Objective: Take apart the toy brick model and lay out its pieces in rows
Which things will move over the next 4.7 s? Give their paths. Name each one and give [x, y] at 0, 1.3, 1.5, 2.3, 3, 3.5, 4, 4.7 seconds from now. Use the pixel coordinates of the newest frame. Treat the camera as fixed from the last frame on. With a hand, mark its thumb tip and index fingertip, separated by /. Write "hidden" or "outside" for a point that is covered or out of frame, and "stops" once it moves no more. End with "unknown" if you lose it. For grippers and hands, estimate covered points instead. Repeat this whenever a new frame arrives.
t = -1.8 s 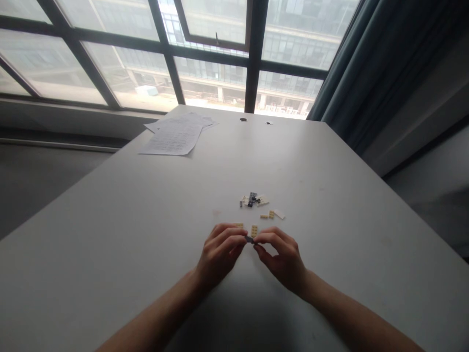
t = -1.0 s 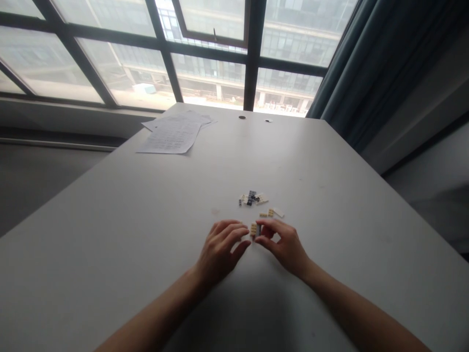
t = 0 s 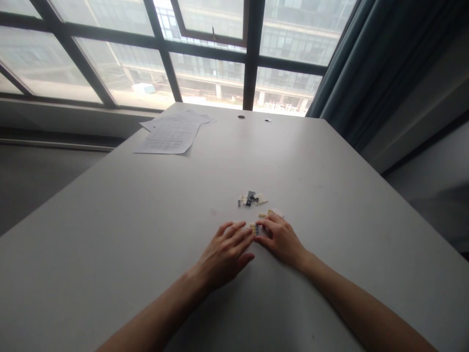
narrow gray studded plate: hidden [249, 195] [249, 196] [268, 209] [251, 241] [252, 245] [248, 259] [254, 251]
left hand: [252, 252]/[258, 237] [224, 222]/[226, 214] [224, 221]/[226, 216] [232, 228]/[235, 223] [246, 242]/[247, 241] [244, 243]/[248, 242] [244, 251]/[251, 249] [245, 248]/[245, 249]
right hand: [255, 237]/[255, 224] [256, 192]/[252, 189] [252, 193]/[246, 194] [268, 210]/[270, 208] [257, 239]/[256, 246] [253, 251]/[256, 247] [244, 270]/[244, 245] [251, 263]/[252, 246]

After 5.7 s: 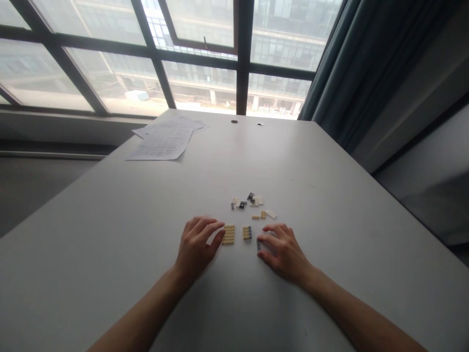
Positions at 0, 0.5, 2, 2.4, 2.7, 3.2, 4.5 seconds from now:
narrow gray studded plate: [250, 197] [250, 197] [247, 194] [248, 188] [248, 203] [249, 218] [242, 226]
left hand: [222, 231]/[224, 227] [222, 231]/[223, 226] [221, 230]/[224, 228] [221, 231]/[223, 228] [226, 229]/[228, 217] [245, 230]/[248, 224] [243, 231]/[245, 221]
right hand: [261, 252]/[258, 240] [268, 235]/[264, 228] [245, 197]/[246, 195] [249, 189]/[245, 186] [256, 199]/[242, 204] [246, 227]/[250, 214] [243, 230]/[239, 230]

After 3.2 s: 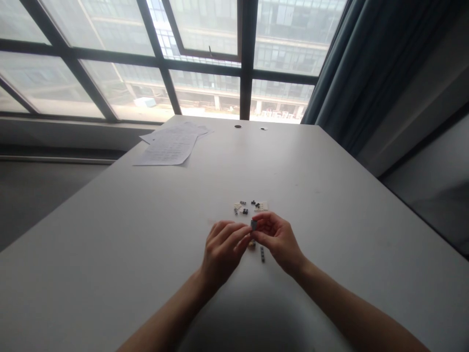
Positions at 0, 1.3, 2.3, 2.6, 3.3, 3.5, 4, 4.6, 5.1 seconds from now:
narrow gray studded plate: [262, 254] hidden [263, 251] [275, 251] [275, 246] [272, 245] [273, 244] [268, 244] [271, 241]
narrow gray studded plate: [254, 225] [246, 233] [253, 246] [264, 248] [271, 246] [269, 244] [269, 245] [265, 244] [267, 241]
left hand: [249, 237]/[252, 231] [247, 237]/[249, 227] [256, 253]/[259, 237] [266, 255]/[269, 239] [232, 240]/[234, 229] [229, 242]/[231, 233] stops
right hand: [251, 234]/[254, 220] [247, 236]/[243, 236] [265, 258]/[260, 247] [277, 258]/[272, 246] [277, 253]/[274, 241] [274, 252]/[272, 240] [273, 253]/[270, 237] [266, 253]/[261, 240] [270, 249]/[265, 236]

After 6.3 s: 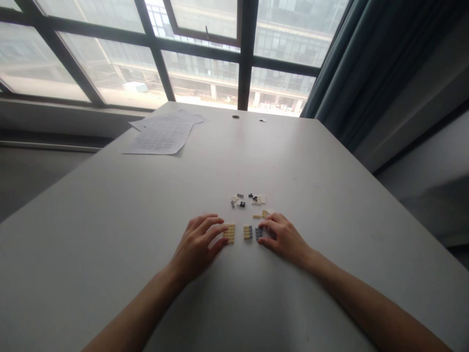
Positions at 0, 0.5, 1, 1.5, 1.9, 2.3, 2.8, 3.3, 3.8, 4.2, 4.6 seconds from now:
white studded plate: [256, 203] [256, 203] [256, 203] [256, 203] [256, 203] [256, 203] [264, 208] [271, 213] [274, 215] [252, 225] [249, 234]
left hand: [225, 237]/[228, 230] [225, 238]/[228, 230] [225, 238]/[228, 230] [225, 238]/[228, 230] [225, 238]/[228, 230] [225, 237]/[228, 230] [224, 237]/[227, 230] [248, 208]/[251, 196] [257, 202]/[258, 195] [254, 227]/[254, 220] [246, 242]/[250, 244]
right hand: [260, 240]/[258, 228] [259, 239]/[256, 228] [260, 240]/[256, 227] [259, 240]/[253, 227] [259, 239]/[255, 228] [274, 214]/[272, 205] [252, 201]/[249, 199] [275, 212]/[272, 207] [279, 216]/[276, 211] [254, 225]/[250, 230] [250, 237]/[246, 228]

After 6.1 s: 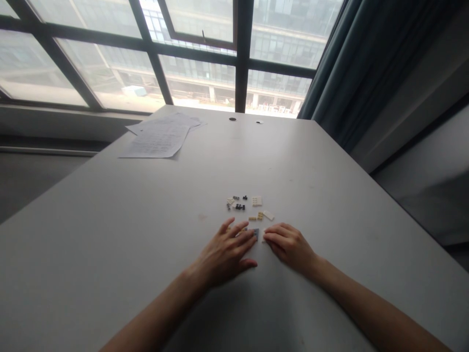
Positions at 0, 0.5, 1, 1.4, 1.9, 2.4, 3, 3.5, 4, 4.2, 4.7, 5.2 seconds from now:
smooth white tile: [269, 215] [269, 215] [269, 215] [269, 216] [254, 234] [250, 239] [243, 235] [234, 221] [231, 214] [245, 233] [258, 257] [258, 252]
smooth white tile: [259, 200] [259, 200] [259, 200] [259, 200] [259, 200] [259, 200] [259, 200] [259, 201] [273, 194] [271, 217] [264, 257] [263, 252]
left hand: [258, 263]/[260, 240] [258, 265]/[260, 240] [248, 246]/[250, 230] [238, 232]/[239, 226] [244, 241]/[249, 238] [251, 248]/[250, 229] [243, 238]/[244, 226] [235, 228]/[236, 213] [229, 222]/[229, 208] [243, 241]/[243, 234] [255, 271]/[257, 264] [255, 272]/[259, 260]
right hand: [269, 241]/[261, 240] [266, 240]/[257, 238] [274, 224]/[269, 215] [274, 218]/[274, 218] [264, 240]/[259, 242] [252, 245]/[255, 237] [247, 240]/[247, 237] [262, 205]/[259, 195] [278, 191]/[264, 196] [275, 219]/[266, 218] [269, 263]/[263, 254] [269, 262]/[263, 256]

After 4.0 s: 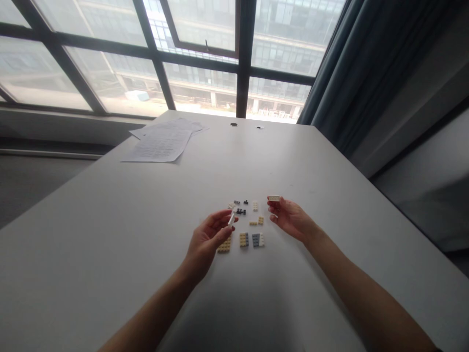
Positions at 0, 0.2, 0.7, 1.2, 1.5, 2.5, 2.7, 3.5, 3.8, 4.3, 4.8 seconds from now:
smooth white tile: [232, 218] [247, 238] [259, 262] [259, 256] stops
smooth white tile: [274, 198] [272, 221] [265, 262] [264, 257] stops
white studded plate: [256, 205] [256, 205] [256, 205] [256, 205] [256, 205] [256, 205] [256, 205] [269, 198] [273, 230] [266, 238] [266, 238]
left hand: [231, 226]/[230, 212] [245, 246]/[245, 238] [256, 276]/[258, 269] [256, 277]/[260, 266] [256, 278]/[260, 266] [231, 218]/[235, 209] [236, 212]/[238, 208] [205, 222]/[208, 218] [210, 227]/[214, 224] stops
right hand: [279, 195]/[265, 200] [276, 224]/[267, 222] [270, 268]/[264, 259] [270, 267]/[264, 261] [270, 267]/[264, 262] [279, 250]/[273, 243] [278, 237]/[273, 230] [271, 196]/[259, 201] [273, 233]/[271, 227] [267, 243]/[264, 233] [268, 240]/[264, 228]

